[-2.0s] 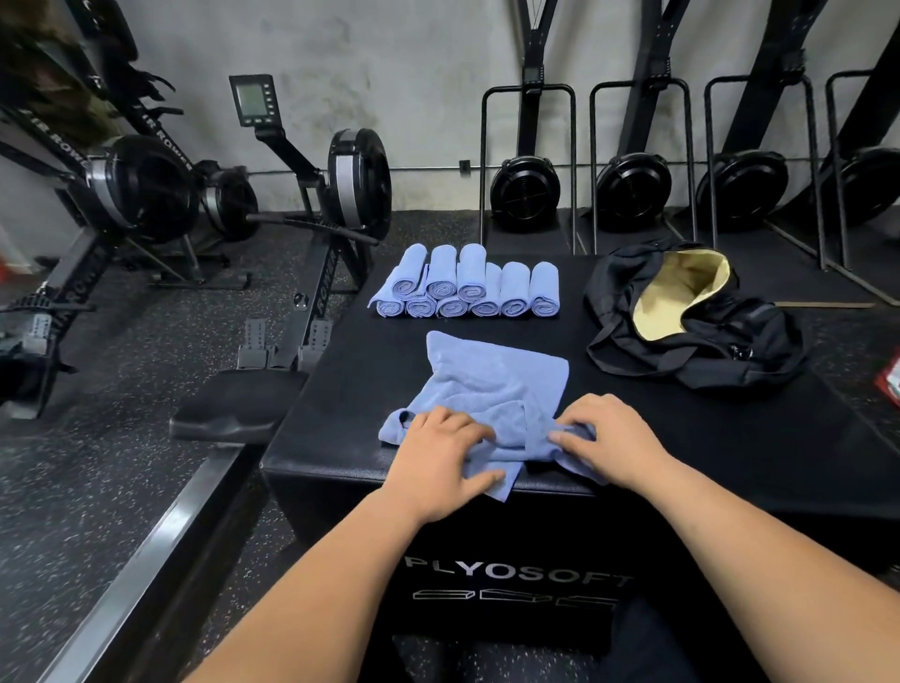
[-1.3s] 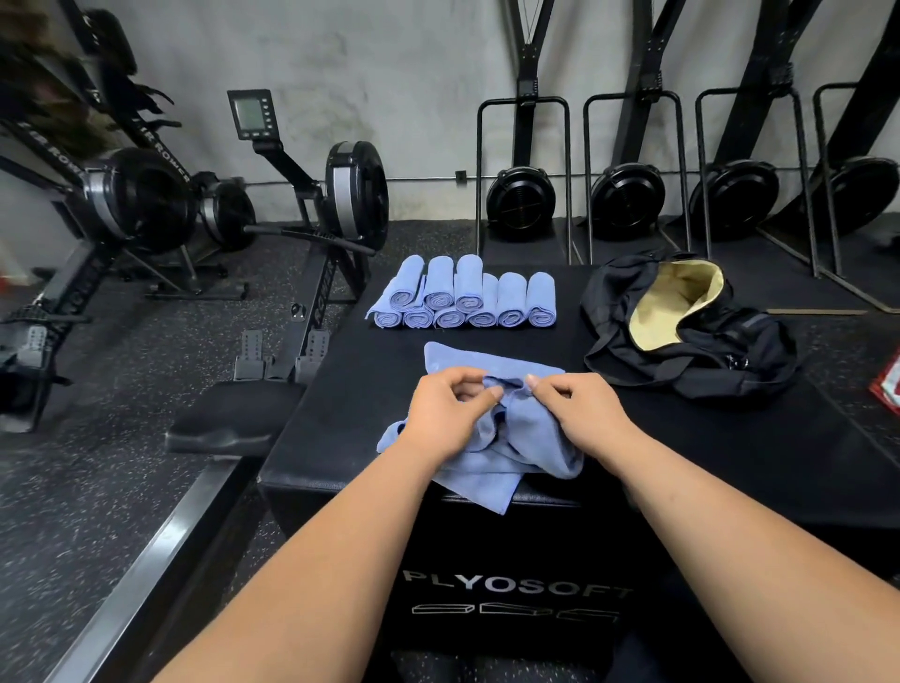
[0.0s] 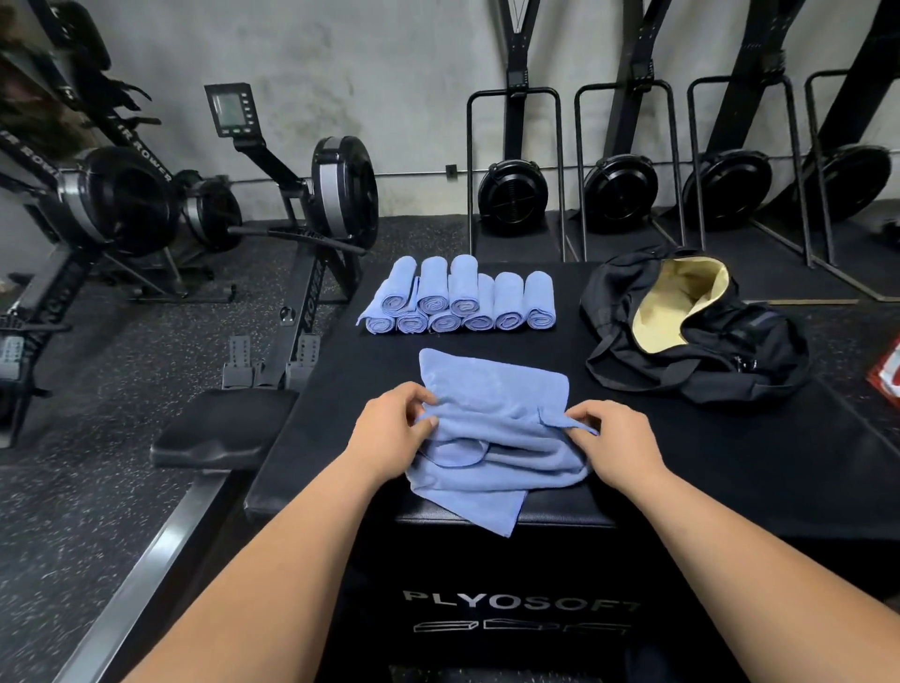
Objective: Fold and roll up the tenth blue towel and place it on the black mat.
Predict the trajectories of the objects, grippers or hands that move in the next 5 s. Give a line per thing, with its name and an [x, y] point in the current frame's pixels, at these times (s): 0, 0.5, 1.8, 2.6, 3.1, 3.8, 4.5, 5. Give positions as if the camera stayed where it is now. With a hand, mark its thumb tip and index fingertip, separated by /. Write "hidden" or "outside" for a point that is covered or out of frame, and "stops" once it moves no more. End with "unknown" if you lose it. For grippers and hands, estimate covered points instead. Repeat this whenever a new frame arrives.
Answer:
blue towel: [496, 434] [482, 430] [482, 434] [504, 340] [509, 305] [513, 501] [505, 500] [507, 493]
left hand: [432, 422]/[433, 407] [408, 346]/[400, 337] [422, 353]/[420, 354] [379, 254]/[378, 264] [371, 204]/[381, 213] [419, 446]/[415, 428] [400, 429]/[401, 429] [395, 411]/[400, 417]
right hand: [569, 430]/[562, 424] [569, 371]/[568, 381] [569, 365]/[571, 368] [614, 246]/[613, 244] [651, 183]/[649, 178] [584, 418]/[581, 420] [589, 414]/[584, 416] [581, 401]/[585, 402]

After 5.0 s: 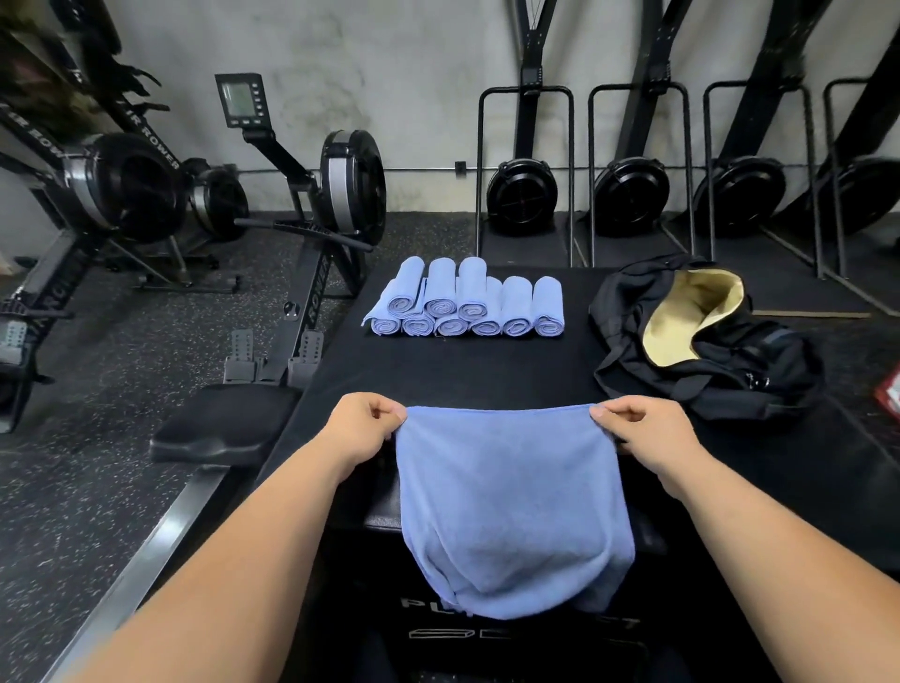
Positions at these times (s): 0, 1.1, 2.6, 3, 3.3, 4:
blue towel: [512, 507] [538, 303] [513, 399] [516, 406] [525, 417] [520, 421]
left hand: [400, 418]/[405, 424] [366, 162]/[369, 163] [474, 400]/[461, 373] [451, 458]/[445, 429] [460, 482]/[436, 476] [394, 458]/[398, 457]
right hand: [592, 416]/[595, 417] [706, 150]/[712, 161] [552, 398]/[557, 374] [551, 446]/[551, 414] [544, 482]/[552, 459] [546, 496]/[556, 475]

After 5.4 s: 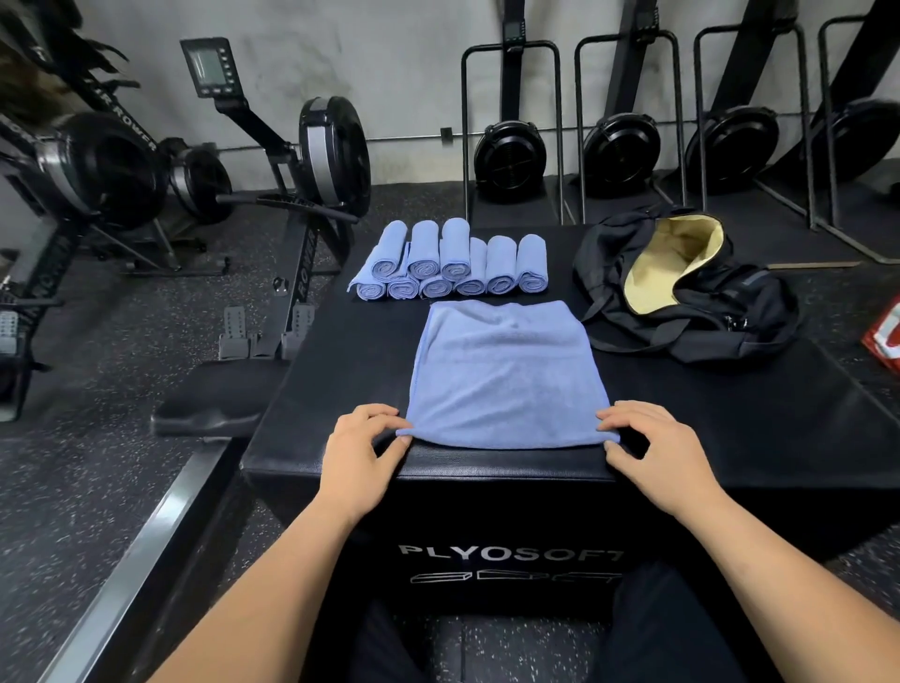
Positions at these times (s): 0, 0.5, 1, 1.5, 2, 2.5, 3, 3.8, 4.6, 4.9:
blue towel: [505, 377] [502, 345] [497, 327] [495, 217] [493, 380] [490, 387] [489, 365] [483, 366] [484, 370] [486, 390]
left hand: [407, 439]/[412, 431] [392, 364]/[392, 363] [354, 202]/[355, 214] [341, 164]/[343, 161] [385, 436]/[377, 441] [377, 382]/[376, 381] [384, 340]/[401, 329] [405, 362]/[395, 334] [466, 372]/[442, 337] [459, 394]/[445, 359]
right hand: [609, 451]/[600, 434] [635, 354]/[628, 345] [646, 206]/[645, 179] [661, 158]/[666, 146] [601, 430]/[605, 429] [605, 372]/[604, 372] [584, 323]/[558, 320] [566, 350]/[562, 331] [502, 369]/[511, 335] [506, 394]/[516, 356]

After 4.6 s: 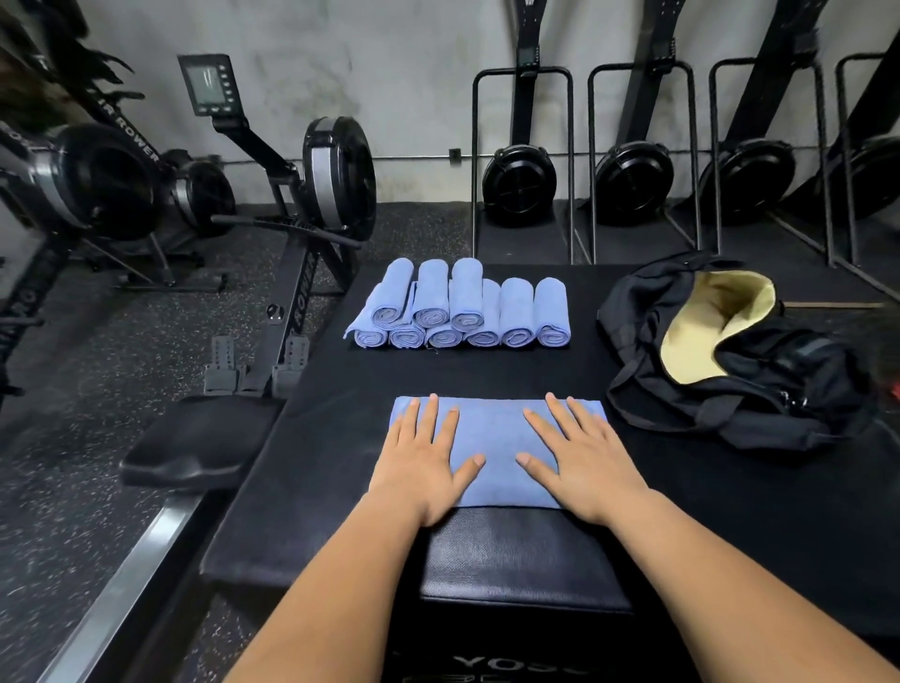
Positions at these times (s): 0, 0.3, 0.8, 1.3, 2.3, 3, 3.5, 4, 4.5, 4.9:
blue towel: [499, 451] [503, 481] [512, 491] [543, 466] [526, 453] stops
left hand: [478, 455]/[450, 405] [470, 488]/[454, 436] [460, 488]/[448, 463] [456, 486]/[441, 450] [483, 513]/[481, 456] [481, 535]/[481, 518] [477, 552]/[481, 521] [473, 510]/[470, 516] [473, 511]/[471, 501] [480, 518]/[476, 509]
right hand: [522, 455]/[531, 407] [528, 493]/[539, 437] [514, 511]/[501, 464] [525, 462]/[532, 431] [525, 496]/[528, 445] [567, 564]/[571, 532] [569, 529]/[573, 524] [581, 517]/[591, 517] [590, 519]/[600, 514] [585, 521]/[594, 519]

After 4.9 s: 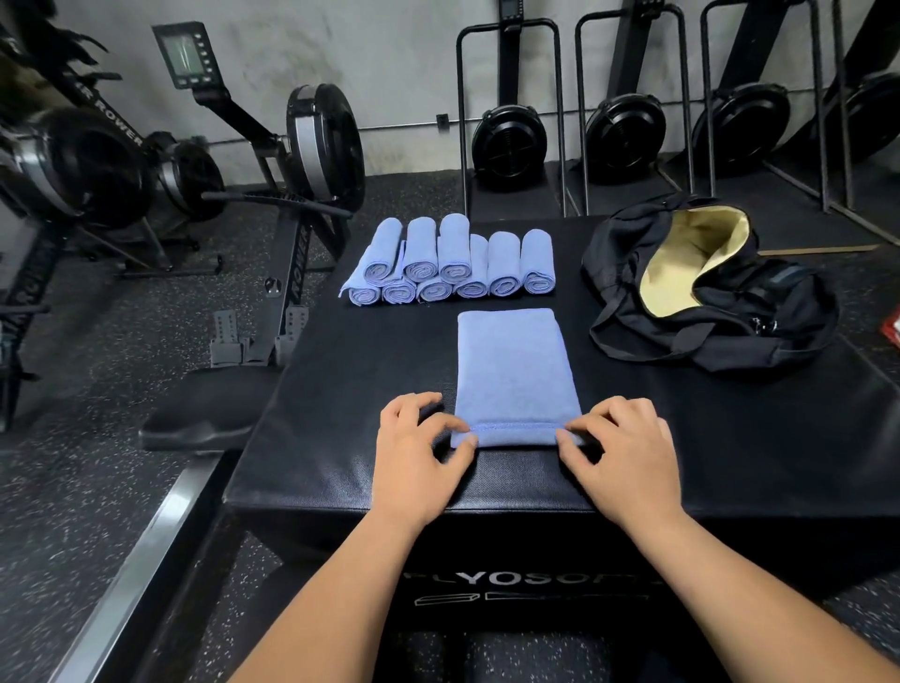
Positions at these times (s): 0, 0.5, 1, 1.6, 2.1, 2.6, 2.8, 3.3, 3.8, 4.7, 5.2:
blue towel: [515, 383] [515, 376] [513, 387] [510, 381] [512, 393] [512, 393] [511, 390] [513, 396] [515, 409] [520, 425] [519, 418]
left hand: [471, 438]/[467, 431] [461, 428]/[459, 420] [461, 427]/[448, 421] [465, 441]/[461, 416] [456, 426]/[454, 435] [454, 426]/[457, 417] [456, 420]/[457, 409] [456, 425]/[454, 415] [455, 423]/[455, 406] [457, 420]/[453, 439] [461, 404]/[444, 416]
right hand: [565, 435]/[574, 434] [570, 428]/[572, 419] [569, 424]/[584, 416] [573, 439]/[570, 408] [577, 425]/[578, 421] [573, 424]/[579, 406] [581, 417]/[572, 403] [569, 423]/[572, 412] [574, 424]/[575, 409] [571, 419]/[578, 428] [570, 409]/[560, 395]

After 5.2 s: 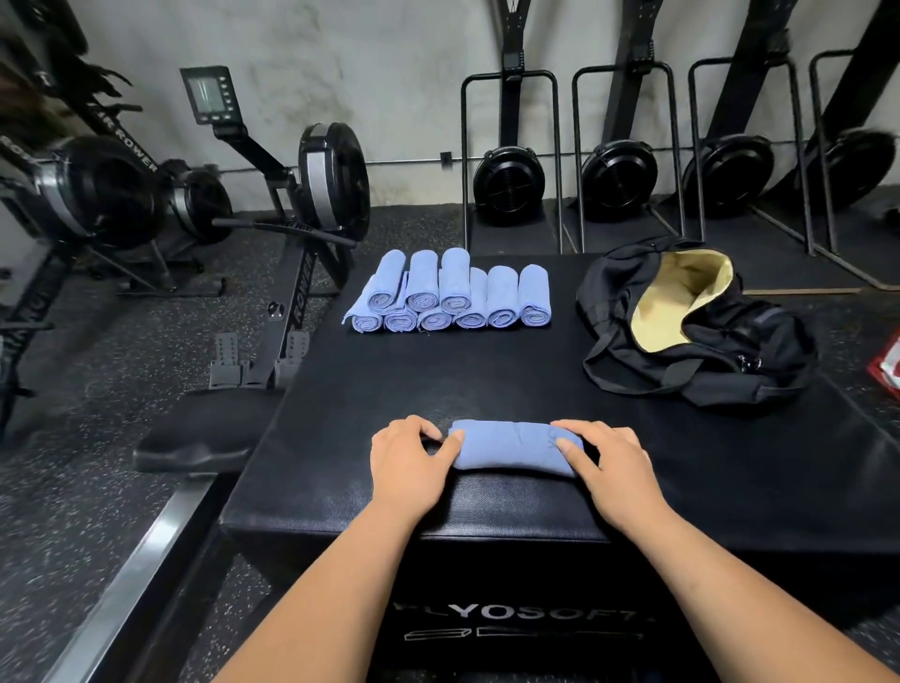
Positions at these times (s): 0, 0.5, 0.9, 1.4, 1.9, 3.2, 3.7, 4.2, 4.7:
blue towel: [515, 446] [497, 447] [473, 451] [470, 429] [472, 387] [496, 252] [483, 269] stops
left hand: [458, 432]/[441, 443] [451, 427]/[438, 437] [478, 446]/[456, 399] [471, 425]/[461, 380] [461, 380]/[444, 351] [451, 381]/[432, 354] [453, 388]/[433, 364] [453, 388]/[434, 363] [454, 395]/[445, 378]
right hand: [563, 439]/[554, 425] [532, 461]/[548, 464] [483, 483]/[505, 485] [480, 474]/[494, 427] [483, 414]/[488, 373] [507, 260]/[512, 246] [489, 275]/[496, 266] [478, 291]/[482, 270] [482, 337]/[487, 307]

